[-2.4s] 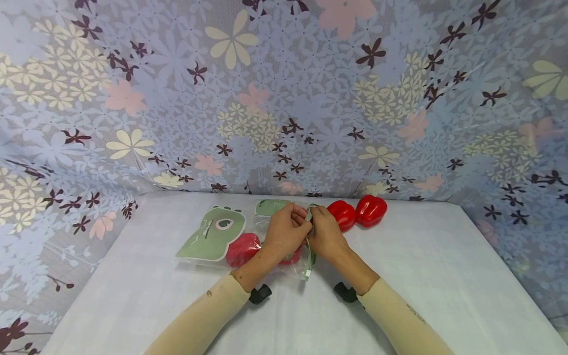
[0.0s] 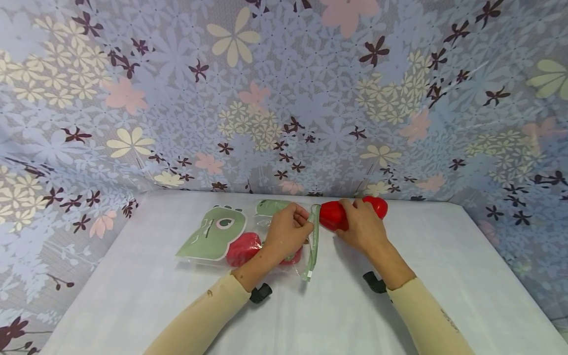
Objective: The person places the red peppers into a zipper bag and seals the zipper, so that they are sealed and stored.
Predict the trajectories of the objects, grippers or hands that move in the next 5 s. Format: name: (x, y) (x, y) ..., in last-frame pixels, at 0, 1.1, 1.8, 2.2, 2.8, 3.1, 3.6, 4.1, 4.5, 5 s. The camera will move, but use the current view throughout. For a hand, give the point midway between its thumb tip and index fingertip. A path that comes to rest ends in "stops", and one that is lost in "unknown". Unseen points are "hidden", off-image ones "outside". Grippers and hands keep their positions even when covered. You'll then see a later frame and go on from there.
red bell pepper: (335, 216) (337, 217) (330, 224) (327, 227) (322, 228) (318, 226) (314, 223) (311, 219) (300, 217) hidden
right hand: (346, 217) (346, 216) (338, 222) (335, 224) (328, 226) (322, 224) (320, 222) (317, 220) stops

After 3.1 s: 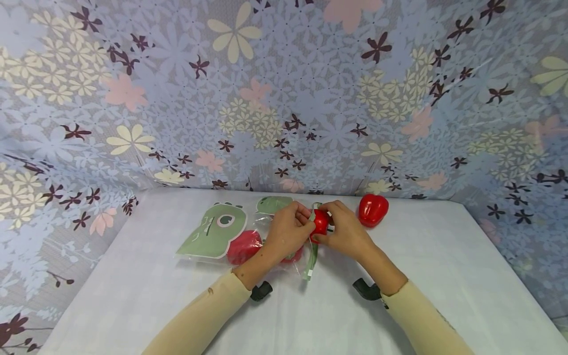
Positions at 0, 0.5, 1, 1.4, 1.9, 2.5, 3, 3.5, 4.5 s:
red bell pepper: (319, 224) (314, 221) (311, 217) (301, 215) hidden hidden hidden hidden hidden
right hand: (322, 223) (320, 220) (318, 218) (318, 218) (316, 222) (335, 209) (359, 203) (377, 204) (376, 215)

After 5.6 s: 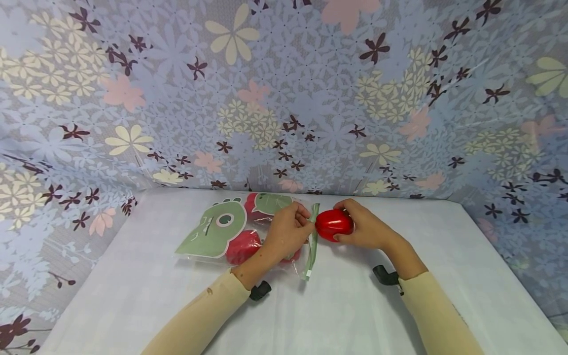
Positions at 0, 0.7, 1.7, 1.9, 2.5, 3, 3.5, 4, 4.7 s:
red bell pepper: (257, 206) (257, 206) (257, 206) (257, 206) (257, 206) (250, 206) (242, 205) (231, 204) (229, 204)
red bell pepper: (334, 225) (324, 224) (319, 224) (319, 224) (316, 223) (312, 221) (302, 216) hidden hidden
right hand: (341, 221) (328, 221) (325, 221) (324, 224) (322, 222) (322, 221) (319, 220) (314, 225) (319, 227)

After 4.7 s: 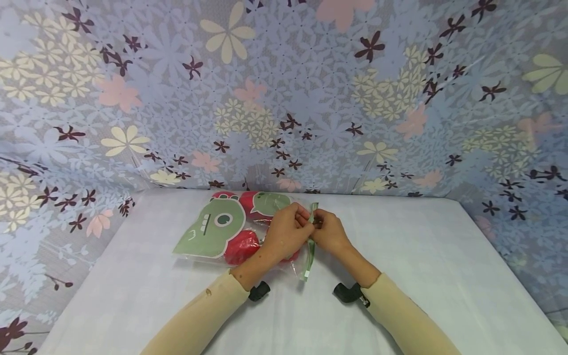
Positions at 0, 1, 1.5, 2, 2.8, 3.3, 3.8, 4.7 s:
left hand: (316, 221) (316, 222) (315, 220) (316, 220) (316, 220) (320, 226) (329, 256) (320, 270)
right hand: (317, 227) (318, 234) (320, 243) (314, 273) (313, 270) (315, 265) (318, 259) (320, 259)

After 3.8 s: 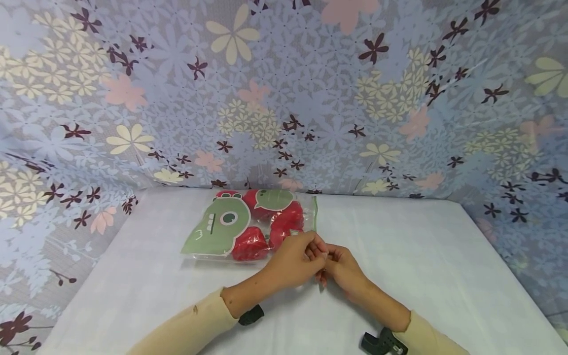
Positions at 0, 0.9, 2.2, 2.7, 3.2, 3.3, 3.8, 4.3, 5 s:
clear zipper bag with green dinosaur print: (255, 228) (256, 228) (258, 227) (259, 228) (261, 228) (262, 229) (262, 229) (264, 229) (269, 229)
red bell pepper: (290, 212) (291, 211) (292, 210) (293, 210) (295, 210) (296, 210) (297, 210) (300, 211) (302, 211)
left hand: (331, 256) (321, 270) (318, 264) (319, 267) (321, 268) (321, 268) (323, 270) (324, 272) (330, 276)
right hand: (320, 259) (321, 259) (319, 268) (326, 251) (326, 234) (326, 230) (325, 213) (326, 200) (329, 194)

